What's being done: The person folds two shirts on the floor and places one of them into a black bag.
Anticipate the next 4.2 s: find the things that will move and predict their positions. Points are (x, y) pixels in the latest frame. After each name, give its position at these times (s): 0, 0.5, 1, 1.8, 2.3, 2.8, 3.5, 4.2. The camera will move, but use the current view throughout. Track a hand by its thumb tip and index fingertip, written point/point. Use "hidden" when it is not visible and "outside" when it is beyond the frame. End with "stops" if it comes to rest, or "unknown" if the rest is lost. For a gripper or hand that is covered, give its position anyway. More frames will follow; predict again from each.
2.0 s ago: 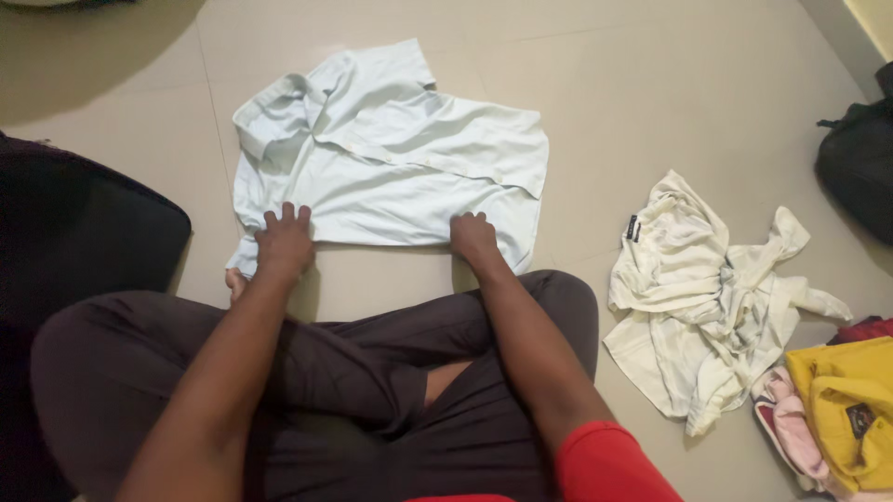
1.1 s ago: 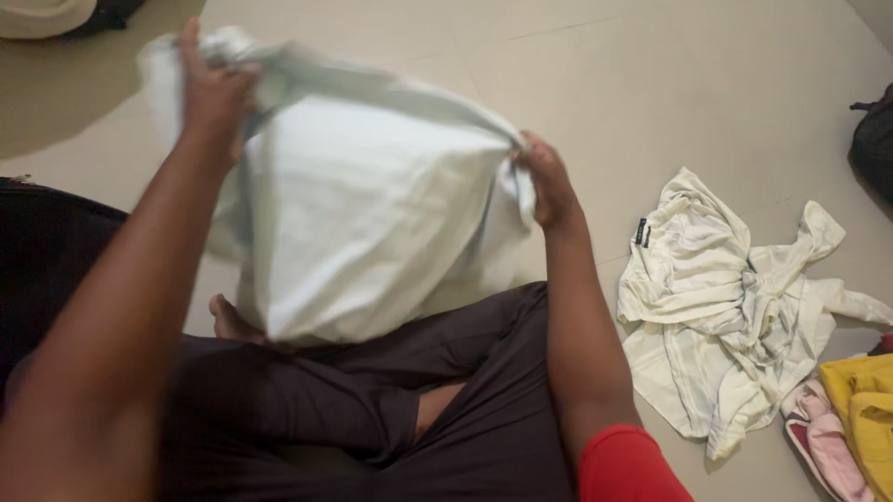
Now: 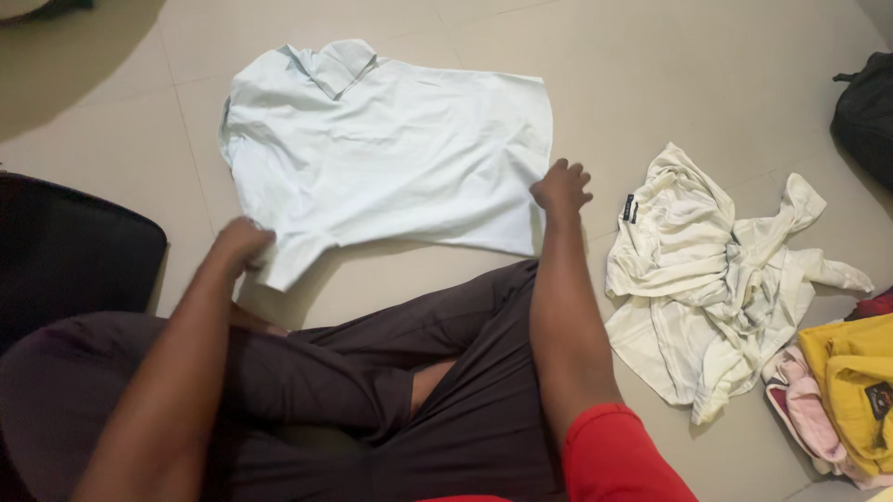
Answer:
light blue short-sleeved shirt: (384, 156) (382, 177) (391, 185) (385, 187) (384, 187) (364, 181) (372, 192) (361, 167)
left hand: (273, 233)/(258, 236) (269, 248)/(213, 229) (241, 191)/(235, 215) (256, 151)/(241, 137) (250, 56)/(234, 50) (244, 201)/(198, 177) (300, 104)/(255, 86) (252, 204)/(189, 186)
right hand: (540, 188)/(561, 166) (444, 223)/(454, 216) (420, 251)/(432, 241) (412, 239)/(431, 241) (409, 228)/(430, 232) (501, 180)/(509, 175) (516, 193)/(532, 191) (527, 211)/(553, 217)

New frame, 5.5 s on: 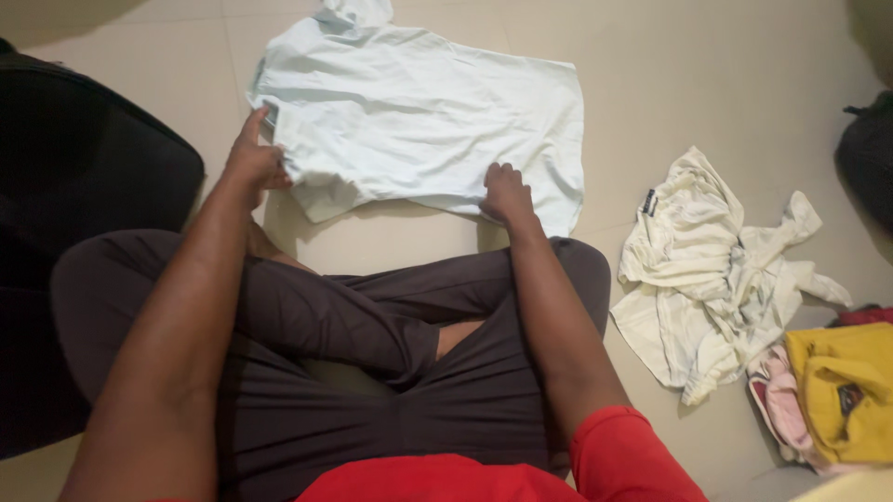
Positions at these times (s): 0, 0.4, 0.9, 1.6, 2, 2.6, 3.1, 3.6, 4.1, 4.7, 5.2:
light blue short-sleeved shirt: (416, 123) (418, 123) (420, 127) (413, 126) (406, 127) (398, 131) (422, 124) (425, 130) (420, 120) (418, 137) (419, 122)
left hand: (284, 154)/(265, 111) (299, 171)/(262, 110) (300, 161)/(301, 158) (296, 203)/(293, 206) (312, 160)/(304, 143) (322, 181)/(293, 142) (301, 179)/(291, 187) (302, 184)/(287, 189) (286, 161)/(275, 141) (279, 200)/(289, 194) (286, 124)/(284, 130)
right hand: (485, 199)/(489, 181) (517, 211)/(518, 207) (521, 210)/(521, 206) (538, 215)/(537, 211) (557, 180)/(572, 198) (573, 196)/(582, 207) (556, 236)/(572, 231) (572, 229)/(574, 215) (573, 212)/(582, 202) (566, 238)/(570, 229) (572, 166)/(578, 169)

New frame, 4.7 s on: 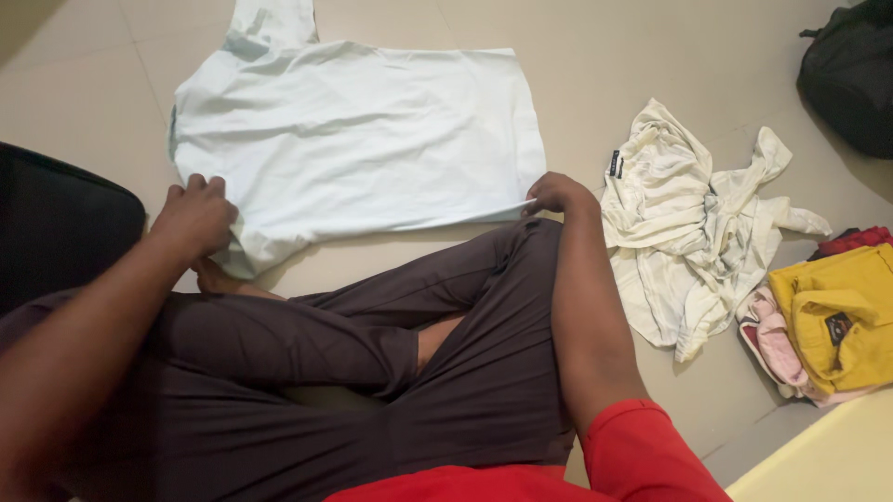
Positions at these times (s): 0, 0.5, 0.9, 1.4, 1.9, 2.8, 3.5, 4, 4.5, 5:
light blue short-sleeved shirt: (352, 139) (352, 123) (346, 121) (357, 130) (362, 130) (366, 127) (370, 124) (366, 129) (364, 132) (358, 139)
left hand: (217, 230)/(229, 222) (210, 149)/(212, 156) (218, 167)/(204, 161) (219, 175)/(208, 165) (240, 164)/(223, 150) (351, 226)/(352, 216) (250, 174)/(220, 123) (230, 167)/(229, 160) (247, 179)/(228, 147) (244, 153)/(239, 165)
right hand: (528, 215)/(531, 205) (521, 140)/(528, 142) (517, 165)/(531, 150) (530, 172)/(535, 167) (531, 111)/(524, 131) (549, 79)/(532, 111) (510, 169)/(509, 148) (525, 158)/(525, 155) (493, 136)/(499, 122) (372, 196)/(376, 188)

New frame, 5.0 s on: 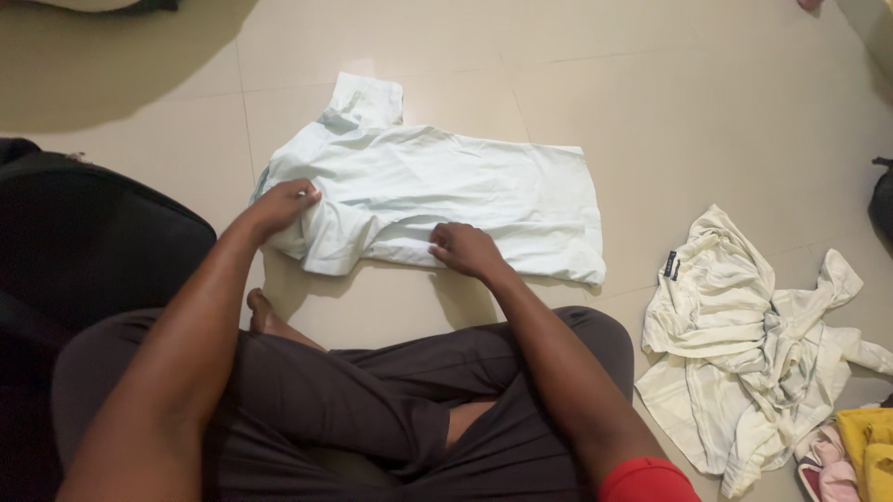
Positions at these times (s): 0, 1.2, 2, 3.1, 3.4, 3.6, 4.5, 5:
light blue short-sleeved shirt: (426, 195) (429, 187) (433, 190) (425, 181) (417, 184) (419, 185) (423, 176) (429, 184)
left hand: (321, 197)/(314, 206) (325, 210)/(315, 198) (318, 209)/(308, 194) (323, 197)/(303, 186) (314, 177)/(305, 185) (305, 177)/(294, 178) (385, 192)/(355, 155) (388, 189)/(369, 152)
right hand: (430, 250)/(435, 243) (414, 195)/(426, 189) (584, 248)/(583, 236) (572, 218)/(575, 226) (572, 215)/(576, 222) (580, 214)/(586, 219) (562, 221)/(574, 191) (559, 228)/(570, 197)

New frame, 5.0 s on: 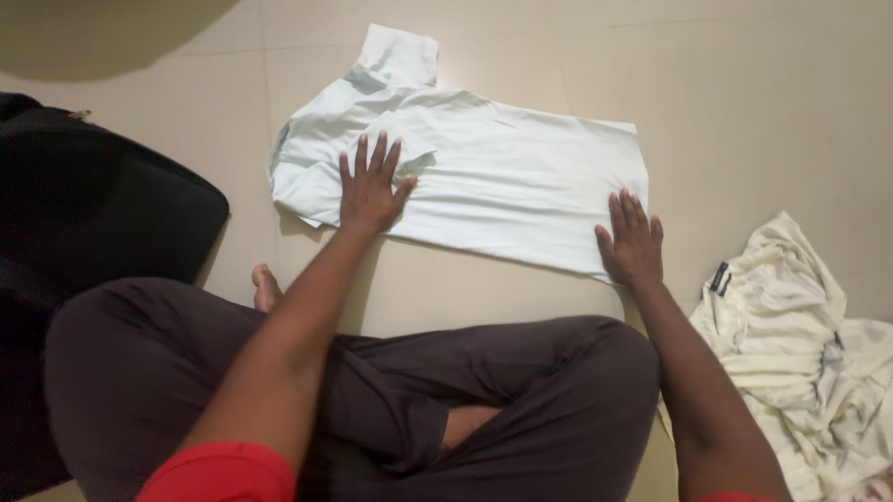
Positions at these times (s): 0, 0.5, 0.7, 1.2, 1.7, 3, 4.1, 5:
light blue short-sleeved shirt: (458, 176) (456, 169) (456, 168) (451, 168) (455, 174) (478, 176) stops
left hand: (413, 180)/(395, 140) (414, 177)/(393, 139) (412, 177)/(393, 139) (411, 179)/(390, 141) (384, 157)/(359, 134) (362, 169)/(367, 165) (357, 175)/(325, 162) (350, 192)/(347, 154)
right hand: (599, 231)/(616, 197) (528, 204)/(541, 167) (558, 195)/(573, 160) (567, 191)/(586, 158) (447, 186)/(453, 177) (417, 181)/(445, 151) (424, 197)/(422, 182) (400, 220)/(400, 185)

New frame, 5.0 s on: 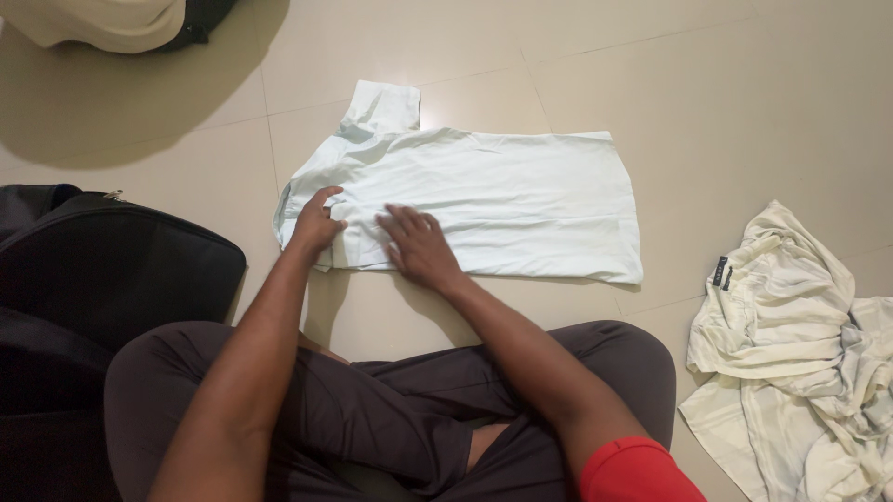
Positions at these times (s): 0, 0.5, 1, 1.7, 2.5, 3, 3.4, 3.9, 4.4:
light blue short-sleeved shirt: (455, 201) (449, 198) (450, 198) (440, 195) (428, 187) (430, 186) (425, 186) (442, 185) (444, 187)
left hand: (344, 227)/(339, 193) (391, 228)/(374, 195) (361, 219)/(327, 192) (384, 218)/(361, 188) (416, 203)/(399, 171) (424, 205)/(404, 172) (423, 208)/(405, 175) (432, 211)/(415, 186) (566, 258)/(573, 249)
right hand: (391, 248)/(387, 216) (390, 248)/(391, 208) (388, 251)/(392, 209) (535, 227)/(540, 190) (573, 217)/(582, 183) (499, 233)/(501, 195) (579, 212)/(586, 181) (647, 238)/(656, 241) (639, 241)/(648, 238)

